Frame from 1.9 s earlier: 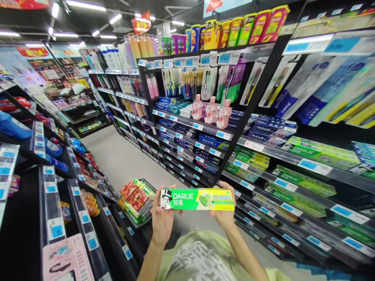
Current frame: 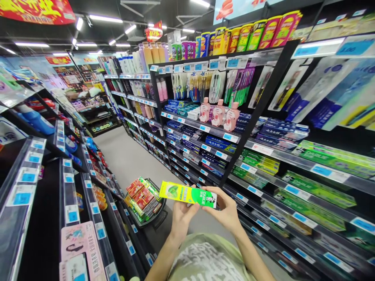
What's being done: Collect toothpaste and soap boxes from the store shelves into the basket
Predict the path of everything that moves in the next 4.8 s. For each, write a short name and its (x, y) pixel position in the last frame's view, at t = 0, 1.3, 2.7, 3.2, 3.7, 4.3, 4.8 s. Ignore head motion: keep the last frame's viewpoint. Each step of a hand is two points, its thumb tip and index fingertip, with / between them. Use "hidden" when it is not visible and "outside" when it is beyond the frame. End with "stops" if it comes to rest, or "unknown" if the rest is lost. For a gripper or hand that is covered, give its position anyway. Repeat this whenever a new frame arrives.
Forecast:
green and yellow Darlie toothpaste box: (188, 194) (205, 190) (209, 191) (207, 191) (207, 189) (213, 192) (216, 193)
left hand: (198, 204)/(189, 187) (204, 209)/(201, 189) (208, 212)/(207, 198) (211, 216)/(205, 197) (210, 208)/(201, 194) (202, 201)/(190, 182) (195, 193)/(191, 184)
right hand: (202, 209)/(206, 190) (211, 185)/(207, 179) (213, 187)/(206, 181) (211, 185)/(204, 182) (212, 186)/(209, 179) (211, 200)/(213, 180) (211, 202)/(216, 184)

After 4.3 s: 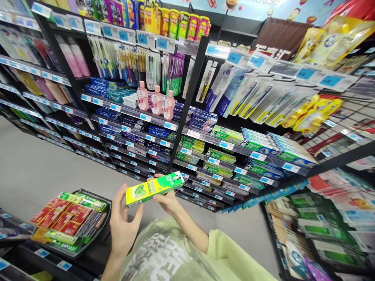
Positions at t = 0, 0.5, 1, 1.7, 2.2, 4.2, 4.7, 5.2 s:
green and yellow Darlie toothpaste box: (155, 188) (157, 188) (156, 189) (156, 191) (135, 194) hidden hidden hidden
left hand: (144, 203)/(127, 187) (133, 198)/(129, 188) (130, 199)/(131, 193) (150, 203)/(155, 200) (149, 203)/(146, 197) unknown
right hand: (152, 198)/(155, 175) (153, 201)/(157, 179) (154, 199)/(155, 179) (153, 185)/(154, 189) (149, 209)/(148, 197) (224, 147)/(217, 141) unknown

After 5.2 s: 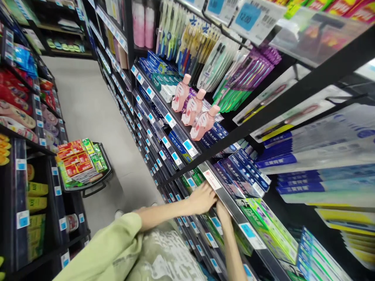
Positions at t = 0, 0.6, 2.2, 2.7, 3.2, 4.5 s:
red Shanghai soap box: hidden hidden hidden (79, 150) (71, 165) (68, 156)
left hand: (218, 194)/(222, 199) (99, 209)/(103, 209) unknown
right hand: (217, 195)/(218, 190) (141, 206)/(137, 208) (79, 154)/(73, 147) (77, 153)/(80, 149) (71, 162)/(71, 168) (68, 151)/(66, 153)

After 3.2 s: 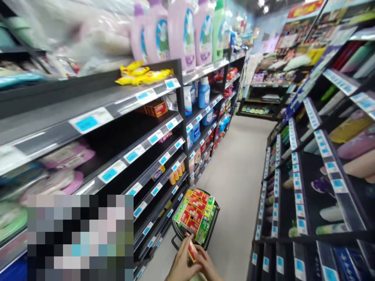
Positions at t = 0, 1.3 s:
red Shanghai soap box: (192, 251) (198, 278)
left hand: (196, 269)/(194, 235) (193, 275)/(189, 263)
right hand: (195, 252)/(190, 247) (203, 278)/(200, 260)

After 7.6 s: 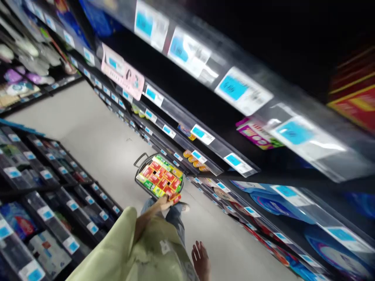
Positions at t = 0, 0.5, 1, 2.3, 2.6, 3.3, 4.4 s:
red Shanghai soap box: (174, 200) (171, 220) (178, 221) (177, 228) (168, 227) (167, 228) (182, 221)
left hand: (174, 201)/(173, 198) (168, 211)/(170, 213) (171, 215)/(177, 200) (169, 240)/(182, 201) (162, 206)/(185, 223) (163, 202)/(186, 225) (176, 220)/(180, 203)

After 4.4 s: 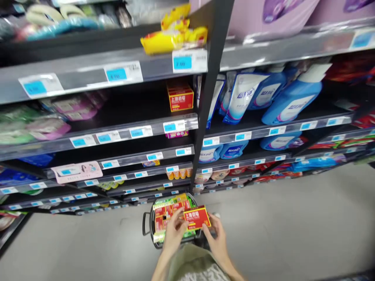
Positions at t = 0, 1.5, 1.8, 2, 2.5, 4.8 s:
red Shanghai soap box: (197, 219) (182, 101) (181, 101) (180, 101) (183, 104) hidden
left hand: (189, 220)/(185, 209) (171, 106)/(176, 96) (171, 106)/(175, 96) (175, 106)/(175, 96) (177, 106)/(175, 94) unknown

